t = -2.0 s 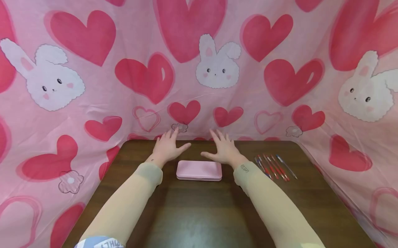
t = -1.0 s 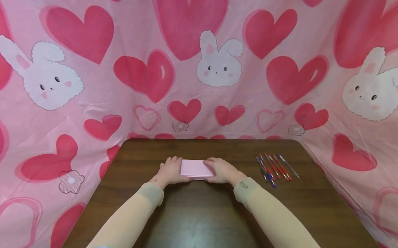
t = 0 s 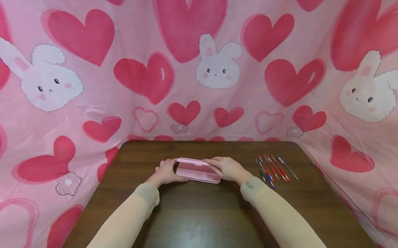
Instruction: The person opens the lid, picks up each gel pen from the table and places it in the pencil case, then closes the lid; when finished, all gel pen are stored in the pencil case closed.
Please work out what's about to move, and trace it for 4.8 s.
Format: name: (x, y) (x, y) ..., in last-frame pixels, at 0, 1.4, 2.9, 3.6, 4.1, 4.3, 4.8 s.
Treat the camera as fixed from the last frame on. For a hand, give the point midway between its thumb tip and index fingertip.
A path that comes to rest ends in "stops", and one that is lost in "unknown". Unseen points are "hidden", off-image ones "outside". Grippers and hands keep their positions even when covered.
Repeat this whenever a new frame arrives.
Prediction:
gray-blue gel pen: (288, 167) (288, 167) (262, 152) (194, 165) (194, 166) (195, 167) (198, 167)
right hand: (206, 166) (232, 144) (264, 153) (196, 168) (194, 169) (197, 165) (253, 154)

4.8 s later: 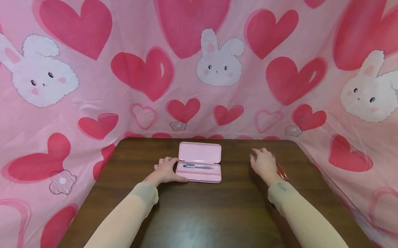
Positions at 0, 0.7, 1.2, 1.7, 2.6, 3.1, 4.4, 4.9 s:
red gel pen: (280, 166) (279, 164) (275, 161) (223, 158) (195, 167) (197, 170) stops
red gel pen: (276, 167) (276, 167) (276, 167) (276, 167) (276, 167) (276, 167) (273, 164) (261, 155)
right hand: (252, 153) (286, 172) (282, 168) (230, 163) (202, 170) (219, 157) (278, 172) (264, 162)

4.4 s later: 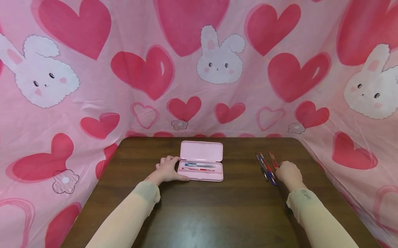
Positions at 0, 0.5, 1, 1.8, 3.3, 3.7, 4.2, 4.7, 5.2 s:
red gel pen: (275, 163) (263, 153) (212, 161) (200, 165) (203, 167) (203, 167) (203, 167) hidden hidden
red gel pen: (272, 164) (272, 164) (272, 164) (272, 164) (272, 164) (272, 163) (248, 152) (208, 160) (200, 166)
right hand: (280, 170) (266, 160) (219, 164) (202, 169) (278, 166) (279, 172) (254, 158) (216, 164) (205, 170)

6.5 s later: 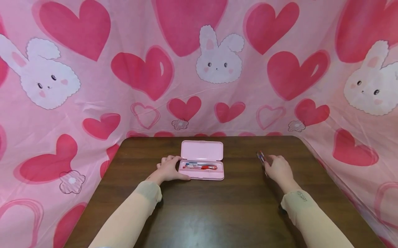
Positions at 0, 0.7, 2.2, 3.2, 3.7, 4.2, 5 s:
red gel pen: hidden (267, 162) (203, 161) (205, 163) hidden hidden hidden
blue gel pen: (269, 168) (269, 168) (269, 168) (269, 168) (267, 166) (266, 165) (252, 155)
right hand: (268, 161) (273, 168) (209, 164) (218, 164) (254, 160) (271, 169) (256, 160)

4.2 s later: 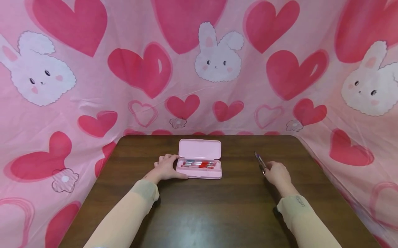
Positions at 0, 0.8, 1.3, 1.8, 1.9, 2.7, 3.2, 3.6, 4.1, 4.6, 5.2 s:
blue gel pen: (264, 164) (250, 154) (212, 158) (198, 161) (198, 161) (202, 163) stops
black gel pen: (260, 164) (260, 164) (260, 164) (260, 164) (260, 164) (260, 164) (259, 163) (259, 162) (257, 159) (232, 153) (203, 160)
right hand: (268, 168) (254, 159) (217, 161) (203, 165) (203, 165) (227, 156) (255, 159) (264, 167) (260, 166) (237, 158) (210, 164)

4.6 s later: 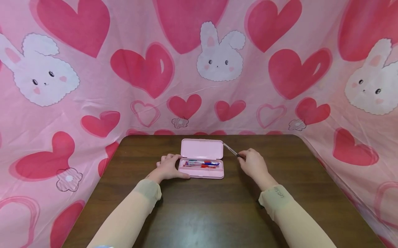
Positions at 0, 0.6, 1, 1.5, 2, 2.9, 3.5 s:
black gel pen: (234, 152) (205, 159) (200, 161) (201, 163) (203, 165) (203, 165) hidden
right hand: (239, 158) (212, 164) (207, 165) (207, 164) (214, 141) (209, 146) (205, 170)

